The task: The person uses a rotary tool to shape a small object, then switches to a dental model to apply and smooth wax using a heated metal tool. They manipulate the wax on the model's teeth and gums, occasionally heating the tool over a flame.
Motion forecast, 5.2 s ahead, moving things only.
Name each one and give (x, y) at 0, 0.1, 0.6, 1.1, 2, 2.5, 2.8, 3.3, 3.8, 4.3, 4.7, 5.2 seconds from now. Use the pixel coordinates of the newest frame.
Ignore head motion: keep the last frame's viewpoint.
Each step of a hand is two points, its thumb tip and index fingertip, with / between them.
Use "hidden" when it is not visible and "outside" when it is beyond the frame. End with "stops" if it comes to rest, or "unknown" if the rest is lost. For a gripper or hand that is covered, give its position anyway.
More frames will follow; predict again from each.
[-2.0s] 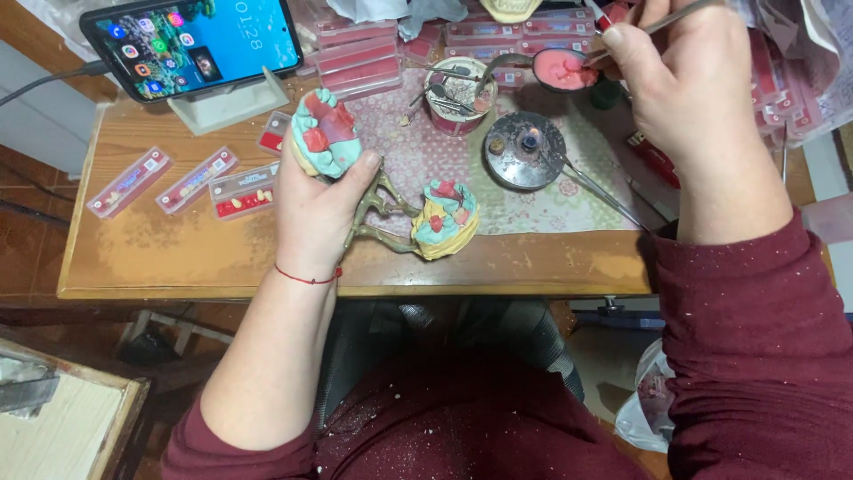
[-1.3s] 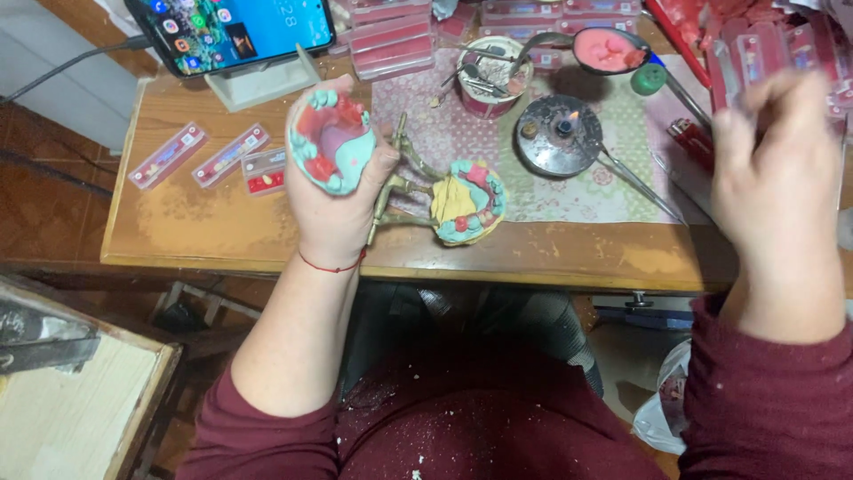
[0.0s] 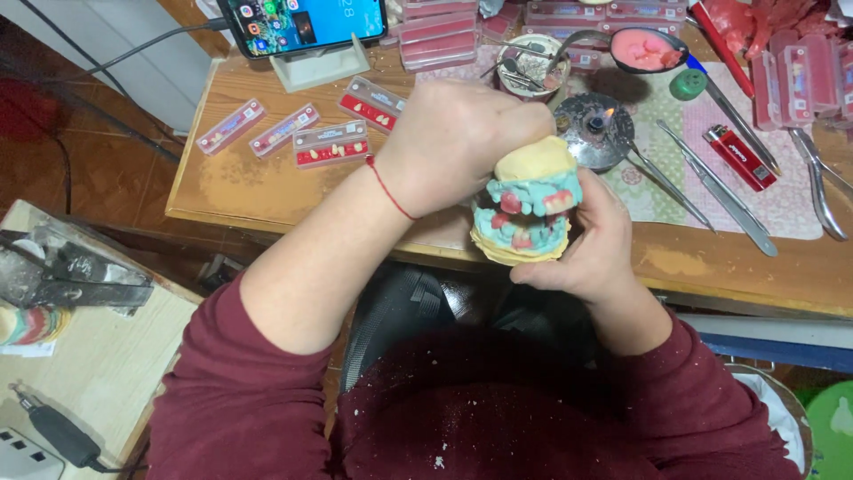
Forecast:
dental model on hinged articulator: (529, 203) (530, 204) (530, 208) (536, 206) (537, 208) (534, 205) (529, 198) (480, 147) stops
left hand: (531, 140)/(530, 133) (532, 144)/(531, 137) (535, 157)/(533, 149) (529, 150)/(525, 147) (520, 151)/(519, 145) (515, 150)/(514, 143) (502, 150)/(519, 135) (491, 107)/(491, 72) (486, 103)/(477, 68) stops
right hand: (516, 279)/(535, 173) (524, 274)/(538, 174) (524, 270)/(537, 179) (545, 261)/(535, 169) (552, 255)/(528, 172) (548, 249)/(527, 171) (539, 243)/(522, 173) (501, 235)/(514, 157) (502, 224)/(512, 201) stops

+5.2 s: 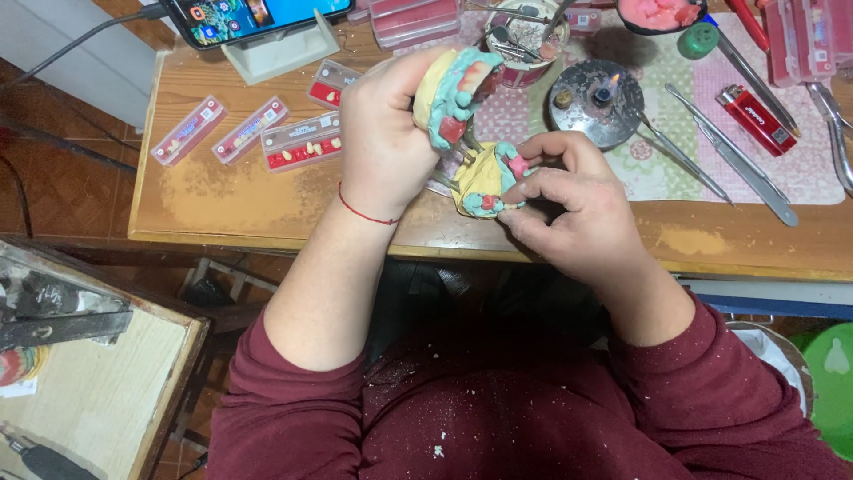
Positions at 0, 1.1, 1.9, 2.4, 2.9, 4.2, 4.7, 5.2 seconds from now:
dental model on hinged articulator: (471, 137) (473, 140) (462, 135) (450, 130) stops
metal wax spatula: (685, 160) (690, 137) (757, 107) (746, 98) (740, 95) (732, 99) stops
left hand: (474, 87)/(461, 51) (472, 108)/(467, 34) (465, 107)/(428, 49) (443, 106)/(413, 66) (445, 113)/(414, 65) stops
right hand: (507, 218)/(510, 197) (659, 167)/(685, 147) (682, 99)/(667, 86) (738, 79)/(698, 87) (737, 80)/(702, 84) (725, 86)/(694, 87) stops

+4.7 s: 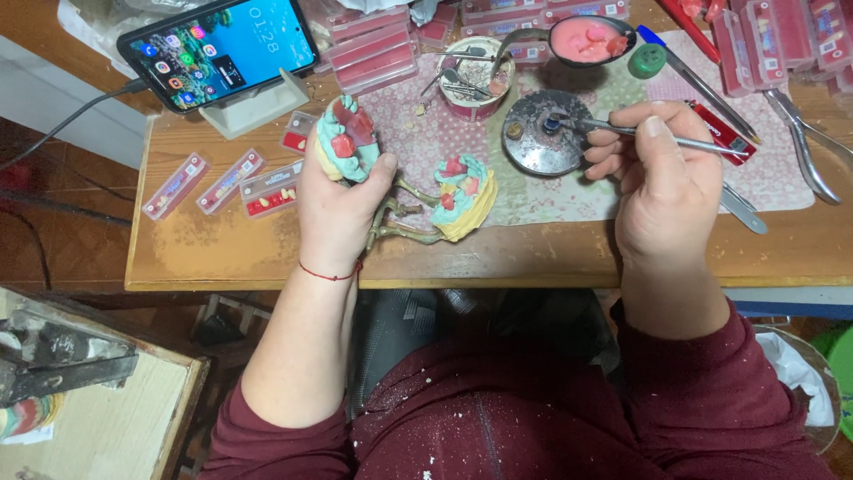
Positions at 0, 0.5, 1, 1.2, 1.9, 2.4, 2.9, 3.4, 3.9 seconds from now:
metal wax spatula: (649, 136) (652, 137) (648, 137) (646, 138) (551, 237) (546, 240) (550, 237) (552, 234) (556, 228)
right hand: (653, 118)/(628, 118) (655, 120)/(629, 117) (654, 119)/(627, 119) (654, 121)/(623, 126) (509, 216)/(539, 220) (502, 219)/(532, 226) (507, 217)/(535, 227) (509, 215)/(537, 226) (520, 206)/(547, 217)

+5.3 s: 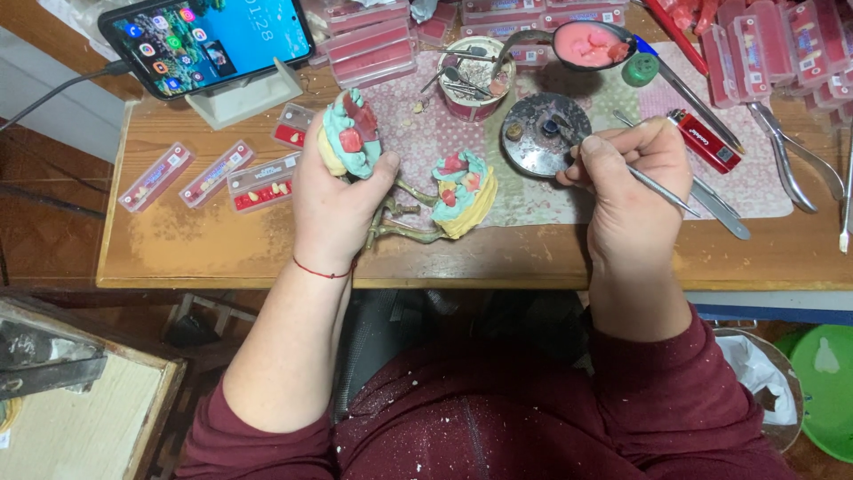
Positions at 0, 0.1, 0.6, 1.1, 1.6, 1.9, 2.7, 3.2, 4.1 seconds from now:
metal wax spatula: (629, 169) (627, 169) (560, 236) (552, 239) (554, 237) (555, 237) (553, 237) (561, 235) (565, 236)
right hand: (592, 139)/(615, 144) (589, 141)/(612, 147) (514, 219)/(545, 226) (502, 218)/(535, 229) (507, 216)/(539, 227) (507, 216)/(540, 228) (507, 217)/(541, 228) (514, 212)/(547, 225) (525, 210)/(559, 222)

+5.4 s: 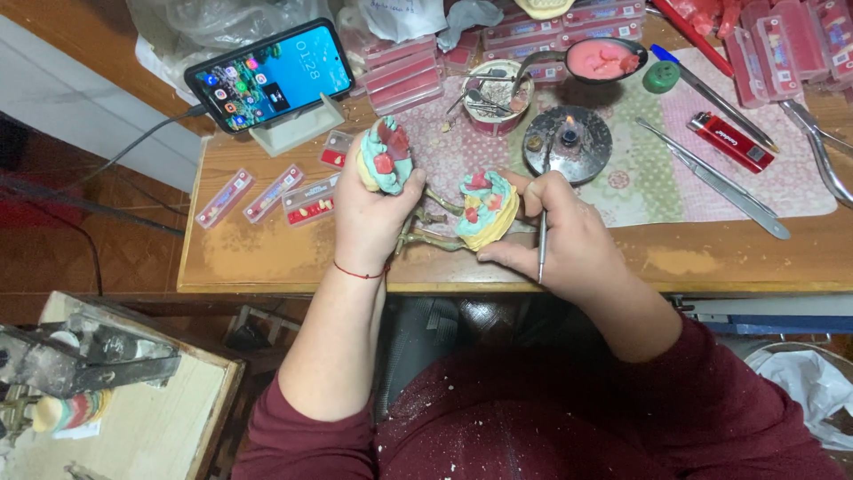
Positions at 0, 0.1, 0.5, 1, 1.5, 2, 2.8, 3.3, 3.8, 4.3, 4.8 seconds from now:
dental model on hinged articulator: (435, 191) (437, 192) (473, 210) (489, 213) (492, 213) (483, 219) (467, 223) (489, 217) (400, 170) (480, 214) (486, 223)
metal wax spatula: (544, 213) (544, 218) (545, 233) (562, 241) (563, 238) (554, 235) (676, 203) (650, 175) (652, 159) (648, 155) (646, 186)
left hand: (426, 175)/(397, 130) (429, 177)/(402, 124) (432, 181)/(461, 136) (458, 170)/(471, 149) (462, 172)/(484, 140) (456, 212)/(467, 163) (475, 189)/(448, 131) (498, 185)/(481, 127) (394, 126)/(372, 92) (489, 174)/(466, 117) (500, 201)/(490, 144)
right hand: (482, 256)/(534, 208) (480, 258)/(536, 211) (475, 267)/(542, 226) (483, 262)/(557, 234) (482, 266)/(558, 235) (478, 271)/(546, 234) (622, 172)/(606, 159) (626, 152)/(612, 145) (627, 147)/(615, 130) (648, 142)/(621, 131) (605, 169)/(620, 163)

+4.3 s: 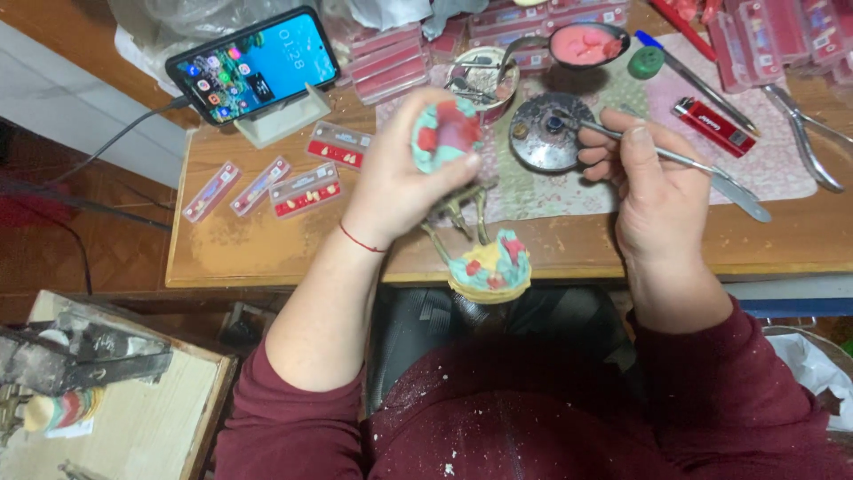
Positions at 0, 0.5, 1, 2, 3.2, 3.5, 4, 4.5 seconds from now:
metal wax spatula: (637, 141) (634, 172) (539, 208) (540, 196) (529, 207) (529, 212) (523, 214) (520, 212)
left hand: (475, 162)/(452, 103) (487, 189)/(476, 131) (463, 180)/(463, 132) stops
right hand: (636, 128)/(610, 118) (593, 156)/(608, 149) (490, 195)/(525, 202) (488, 189)/(524, 193) (472, 202)/(502, 204) (477, 198)/(510, 204) (468, 200)/(501, 205) (461, 198)/(493, 202)

